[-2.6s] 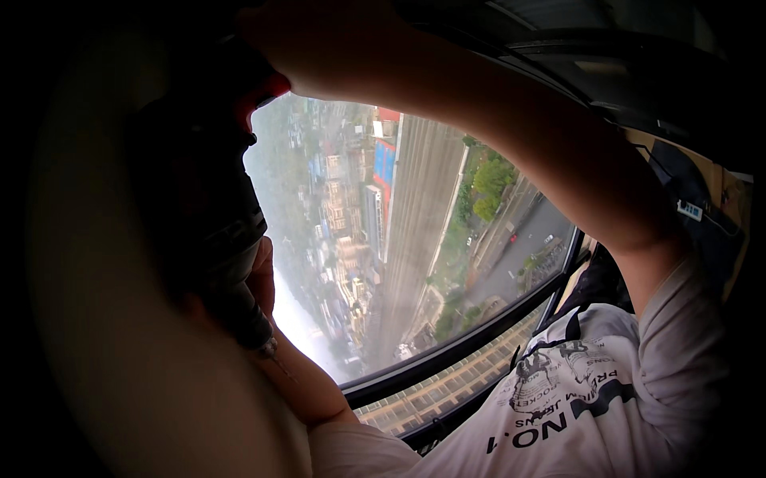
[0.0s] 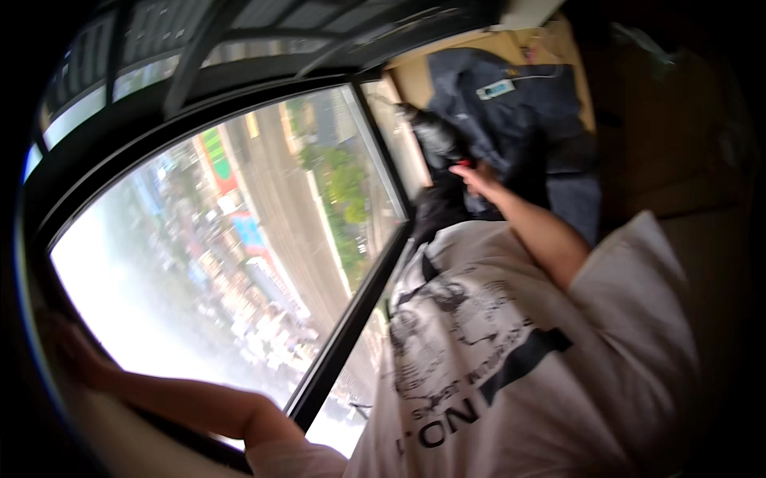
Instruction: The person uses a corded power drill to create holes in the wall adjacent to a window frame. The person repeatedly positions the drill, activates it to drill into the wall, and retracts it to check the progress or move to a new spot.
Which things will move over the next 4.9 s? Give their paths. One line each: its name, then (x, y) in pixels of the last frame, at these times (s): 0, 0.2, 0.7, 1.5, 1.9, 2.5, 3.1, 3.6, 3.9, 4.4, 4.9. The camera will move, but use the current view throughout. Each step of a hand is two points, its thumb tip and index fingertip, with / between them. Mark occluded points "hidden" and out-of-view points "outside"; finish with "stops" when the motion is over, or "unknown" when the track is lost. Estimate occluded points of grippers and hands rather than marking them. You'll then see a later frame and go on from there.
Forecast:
black and red corded power drill: (438, 139) (445, 133) (442, 132) (446, 129) (445, 131) (444, 128) (448, 127) (446, 129) (450, 128) stops

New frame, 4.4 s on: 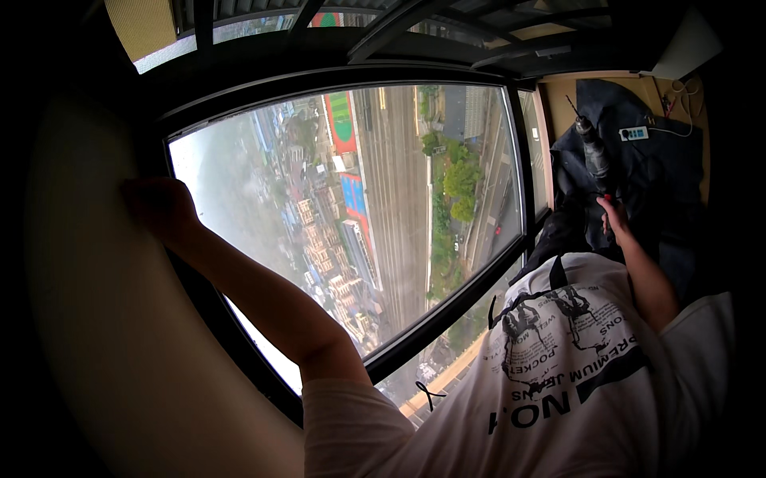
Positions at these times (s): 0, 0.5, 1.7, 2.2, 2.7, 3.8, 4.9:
black and red corded power drill: (596, 159) (599, 155) (588, 160) (594, 160) (591, 160) (611, 197) (489, 355)
left hand: (128, 193)/(127, 184) (130, 225)/(126, 197) unknown
right hand: (599, 198)/(602, 206) (600, 195)/(603, 205) (589, 196)/(596, 209) (594, 196)/(597, 207) (591, 195)/(596, 205) (625, 229)/(633, 226) (525, 358)/(528, 340)

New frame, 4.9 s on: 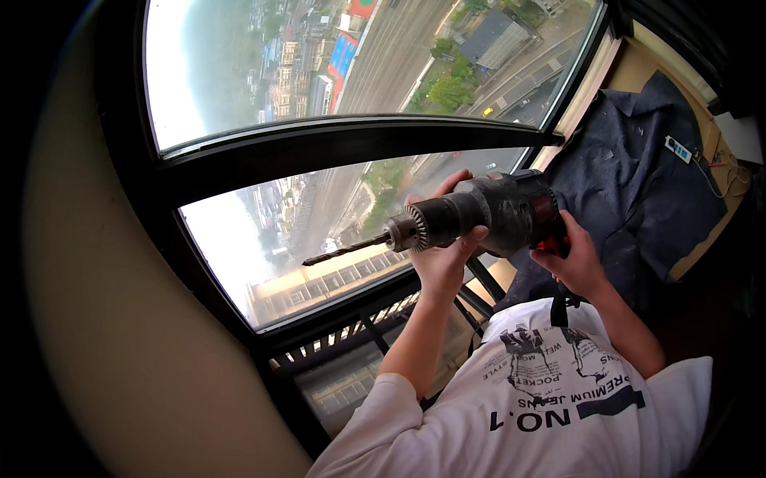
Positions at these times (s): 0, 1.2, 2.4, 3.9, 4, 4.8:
black and red corded power drill: (497, 215) (296, 171) (296, 165) (291, 163) (292, 162) (306, 152)
small yellow wall plug: hidden hidden (203, 194) (199, 192) (199, 192) (245, 265)
left hand: (488, 231)/(443, 198) (198, 191)/(191, 171) (220, 180)/(202, 142) (222, 172)/(199, 143) (221, 172)/(200, 143) (242, 249)/(257, 242)
right hand: (534, 255)/(545, 232) (375, 212)/(358, 204) (370, 214)/(353, 198) (358, 216)/(344, 196) (359, 215)/(344, 195) (341, 197)/(346, 160)

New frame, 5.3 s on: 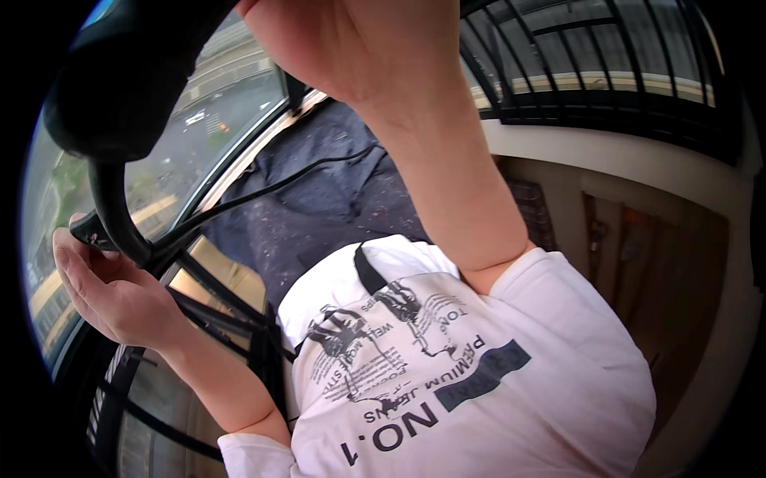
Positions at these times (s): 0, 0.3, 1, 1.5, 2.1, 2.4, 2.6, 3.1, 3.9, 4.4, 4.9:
small yellow wall plug: hidden hidden (351, 81) (536, 167) outside outside outside outside outside outside hidden
left hand: (60, 255)/(91, 236) (144, 171)/(180, 185) (442, 201)/(459, 69) (616, 239)/(554, 187) (511, 11)/(445, 7) outside outside outside outside outside unknown

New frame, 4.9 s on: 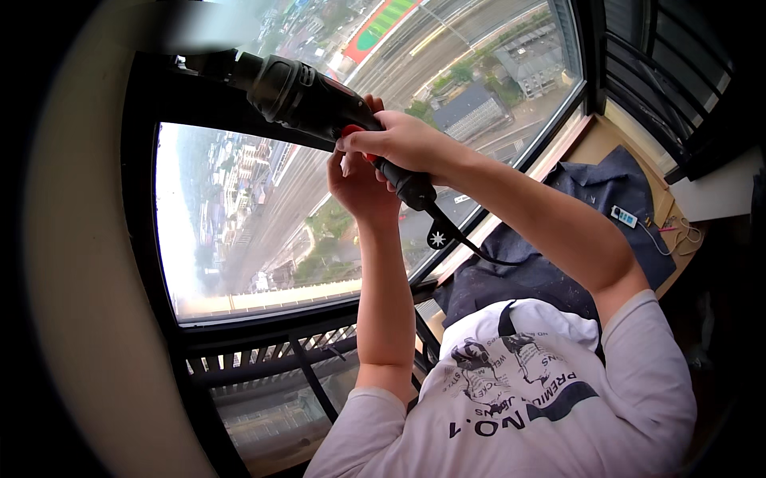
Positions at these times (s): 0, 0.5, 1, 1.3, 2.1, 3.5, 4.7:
black and red corded power drill: (321, 108) (314, 114) (308, 97) (302, 98) (301, 97) (304, 93) (296, 107)
left hand: (335, 147)/(363, 112) (327, 151)/(370, 116) (316, 135)/(359, 103) (316, 135)/(355, 98) (316, 130)/(349, 97) (309, 128)/(350, 96) (192, 87)/(185, 79)
right hand: (344, 146)/(353, 156) (358, 155)/(366, 142) (351, 141)/(359, 136) (350, 144)/(357, 137) (341, 124)/(349, 131) (343, 144)/(361, 133) (357, 187)/(375, 139)

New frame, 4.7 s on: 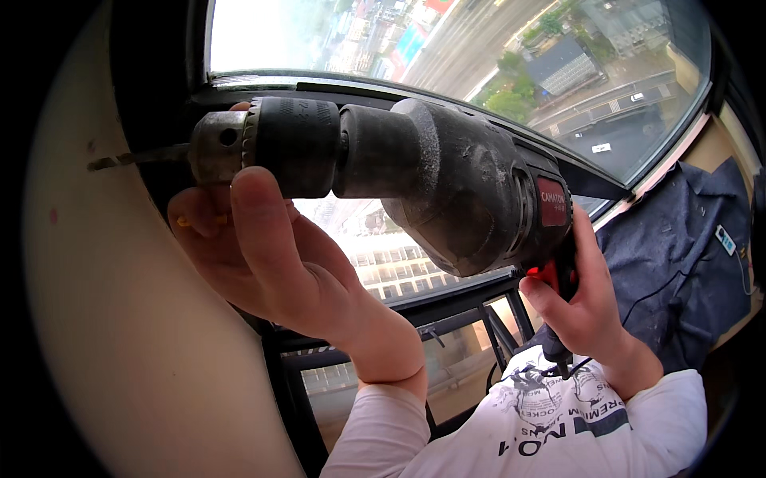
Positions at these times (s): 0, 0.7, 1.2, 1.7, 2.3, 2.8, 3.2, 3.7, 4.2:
black and red corded power drill: (461, 191) (449, 170) (449, 166) (451, 165) (456, 159) (448, 163) (455, 144) (539, 144) (614, 38)
small yellow wall plug: (191, 221) (188, 209) (188, 208) (189, 213) (189, 216) (189, 215) (355, 228) (516, 179) (589, 118)
left hand: (237, 195)/(215, 183) (229, 185)/(219, 171) (232, 182)/(214, 165) (222, 173)/(223, 169) (230, 167)/(217, 169) (225, 160)/(221, 168) (386, 203)/(377, 221) (524, 175)/(538, 164) (632, 120)/(625, 105)
right hand: (527, 281)/(549, 199) (525, 264)/(546, 182) (523, 259)/(547, 176) (525, 259)/(543, 181) (528, 246)/(545, 175) (523, 250)/(532, 183) (528, 245)/(536, 183) (546, 221)/(553, 191) (655, 135)/(631, 128)

